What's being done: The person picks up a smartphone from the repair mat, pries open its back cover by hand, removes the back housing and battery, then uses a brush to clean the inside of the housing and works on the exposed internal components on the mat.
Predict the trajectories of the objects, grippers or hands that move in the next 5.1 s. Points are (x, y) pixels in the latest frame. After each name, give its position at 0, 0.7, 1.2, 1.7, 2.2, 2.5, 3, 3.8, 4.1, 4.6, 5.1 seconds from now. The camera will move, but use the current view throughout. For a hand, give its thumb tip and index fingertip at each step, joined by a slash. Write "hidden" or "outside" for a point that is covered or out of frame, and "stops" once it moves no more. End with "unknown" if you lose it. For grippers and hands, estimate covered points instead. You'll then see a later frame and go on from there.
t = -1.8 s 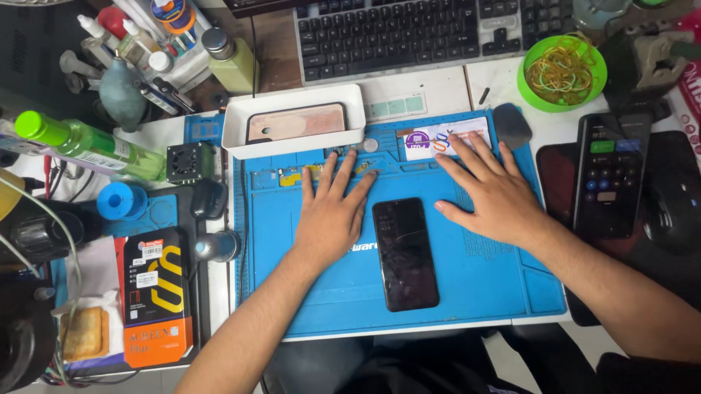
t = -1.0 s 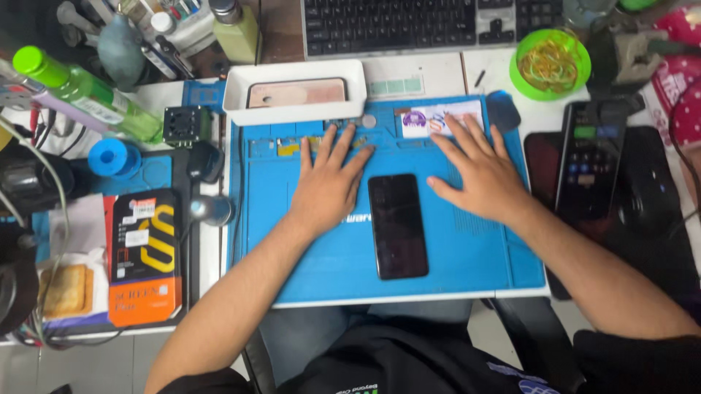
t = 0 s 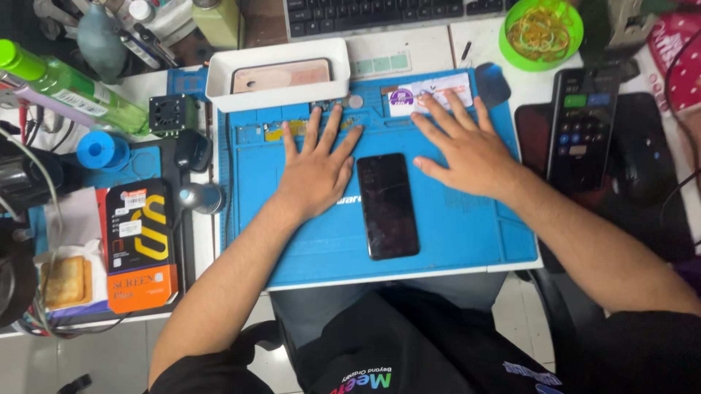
black smartphone with cracked screen: (388, 206) (388, 206) (388, 206) (388, 206) (390, 204) (391, 192) (396, 165) (360, 160) (363, 163) (365, 163) (367, 180)
metal SIM ejector pin: hidden hidden hidden hidden hidden hidden hidden hidden hidden (455, 76) (415, 142)
left hand: (349, 161)/(357, 128) (304, 121)/(337, 104) (326, 187)/(318, 182) (321, 123)/(345, 146) (357, 185)/(355, 169) (365, 190)/(362, 156) (373, 180)/(367, 122) (342, 144)/(395, 153) (351, 153)/(391, 150) (343, 163)/(391, 158) (367, 179)/(383, 169)
right hand: (419, 164)/(416, 115) (494, 96)/(455, 77) (471, 121)/(487, 159) (451, 133)/(474, 154) (409, 186)/(412, 149) (412, 180)/(412, 137) (410, 189)/(412, 120) (477, 85)/(483, 49) (462, 58)/(465, 46) (465, 63)/(471, 63) (430, 145)/(438, 141)

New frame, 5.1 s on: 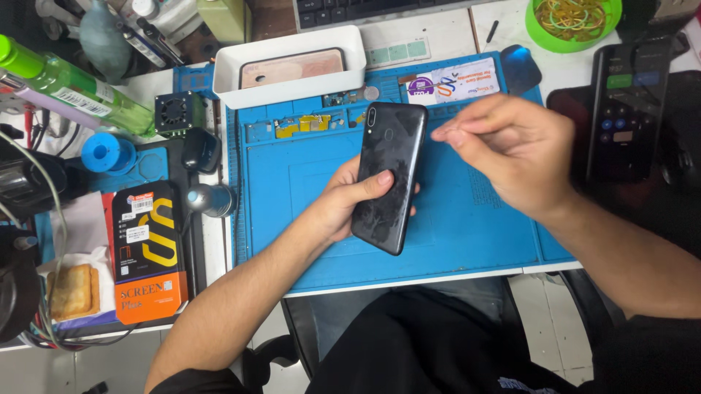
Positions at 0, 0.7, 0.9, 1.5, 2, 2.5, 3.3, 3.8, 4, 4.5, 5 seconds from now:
black smartphone with cracked screen: (389, 177) (391, 181) (391, 180) (388, 166) (372, 151) (384, 161) (384, 164) (385, 166) (382, 164) (379, 178) (395, 169)
dark smartphone with curved edges: (629, 113) (629, 113) (629, 113) (629, 113) (629, 113) (629, 113) (624, 103) (651, 149) (650, 143) (609, 149) (612, 136)
metal SIM ejector pin: (440, 134) (434, 152) (432, 152) (418, 129) (489, 50) hidden hidden hidden hidden hidden hidden
left hand: (388, 177)/(403, 166) (388, 182)/(407, 167) (389, 181)/(408, 164) (396, 173)/(408, 157) (381, 159)/(391, 142) (390, 167)/(397, 147) (391, 165)/(400, 142) (385, 165)/(403, 137) (372, 160)/(401, 133) (371, 163)/(385, 117) (381, 160)/(377, 117)
right hand: (457, 136)/(467, 131) (448, 156)/(457, 155) (446, 153)/(457, 156) (428, 139)/(430, 135) (494, 51)/(489, 41) (492, 31)/(490, 29) (578, 127)/(670, 74) (607, 166)/outside (598, 178)/outside (621, 155)/(652, 115) (622, 133)/(630, 113)

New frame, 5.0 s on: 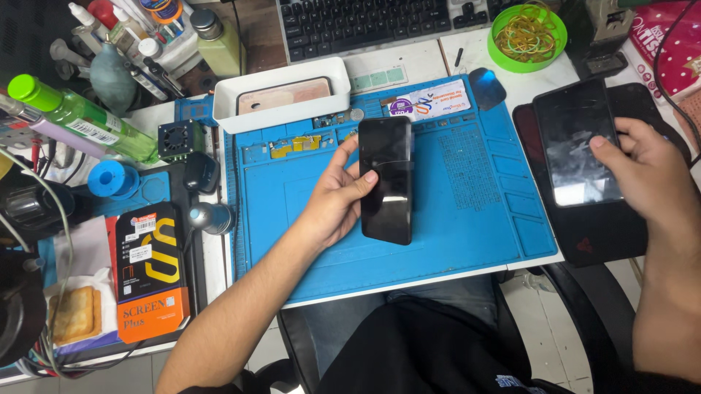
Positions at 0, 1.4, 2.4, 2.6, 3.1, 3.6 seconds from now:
black smartphone with cracked screen: (386, 181) (395, 188) (398, 186) (399, 187) (406, 185) (413, 186)
left hand: (372, 175)/(367, 137) (361, 170)/(365, 148) (357, 161)/(362, 158) (356, 161)/(362, 157) (354, 156)/(352, 152) (354, 155)/(346, 150)
right hand: (589, 140)/(593, 123) (412, 177)/(401, 144) (415, 174)/(405, 144) (415, 174)/(404, 145) (423, 174)/(412, 145) (426, 173)/(411, 146)

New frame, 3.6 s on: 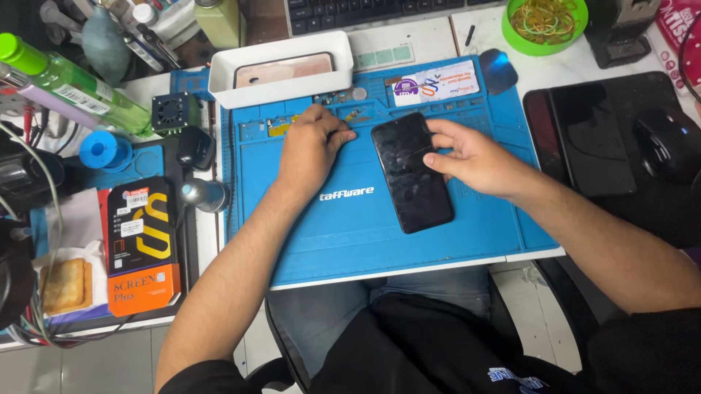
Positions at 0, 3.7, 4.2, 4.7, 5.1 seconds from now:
black smartphone with cracked screen: (413, 173) (412, 192) (412, 195) (412, 202) (420, 200)
right hand: (426, 160)/(413, 131) (423, 192)/(403, 153) (423, 200)/(402, 159) (428, 209)/(398, 186) (433, 209)/(411, 180)

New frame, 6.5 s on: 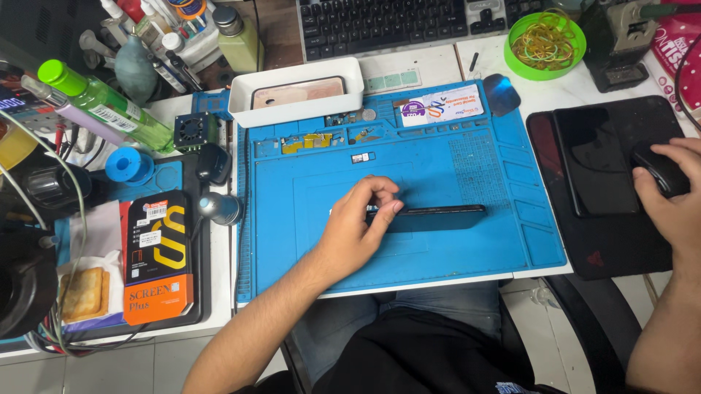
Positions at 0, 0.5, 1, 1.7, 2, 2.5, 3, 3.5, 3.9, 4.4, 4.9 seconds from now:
black smartphone with cracked screen: (427, 218) (425, 218) (427, 219) (424, 221) (428, 218) (415, 219) (407, 219) (401, 219) stops
black computer mouse: (662, 171) (699, 154) (572, 150) (605, 131) (593, 142) stops
left hand: (399, 206)/(393, 191) (398, 206)/(392, 191) (399, 209)/(393, 194) (396, 212)/(390, 196) (397, 209)/(392, 193) (389, 200)/(391, 186) (384, 209)/(387, 195) (383, 207)/(385, 190) (388, 210)/(380, 192) (387, 212)/(384, 210) (387, 218)/(379, 213)
right hand: (637, 167)/(654, 153) (657, 159)/(700, 130) (565, 151)/(592, 110) (580, 146)/(617, 108) (551, 142)/(568, 109) (414, 195)/(412, 193) (410, 208)/(413, 206) (411, 211)/(413, 206) stops

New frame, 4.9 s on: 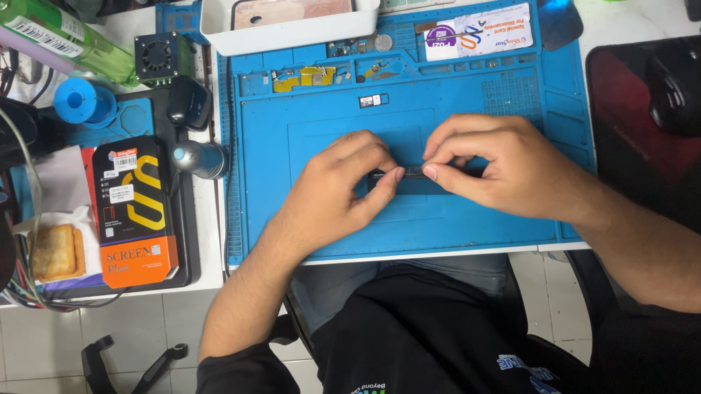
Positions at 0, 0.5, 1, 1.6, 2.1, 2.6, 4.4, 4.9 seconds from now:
black smartphone with cracked screen: (416, 182) (415, 182) (414, 183) (415, 182) (411, 180) (424, 161) (410, 184) (403, 198)
left hand: (400, 179)/(390, 173) (396, 180)/(387, 172) (396, 180)/(382, 168) (391, 177)/(404, 165) (380, 176)/(386, 164) (380, 172)/(367, 119) (374, 190)/(361, 173) (364, 189)/(358, 182)
right hand: (431, 174)/(432, 168) (429, 174)/(431, 170) (427, 180)/(429, 165) (426, 179)/(414, 169) (426, 181)/(408, 164) (443, 167)/(431, 144) unknown

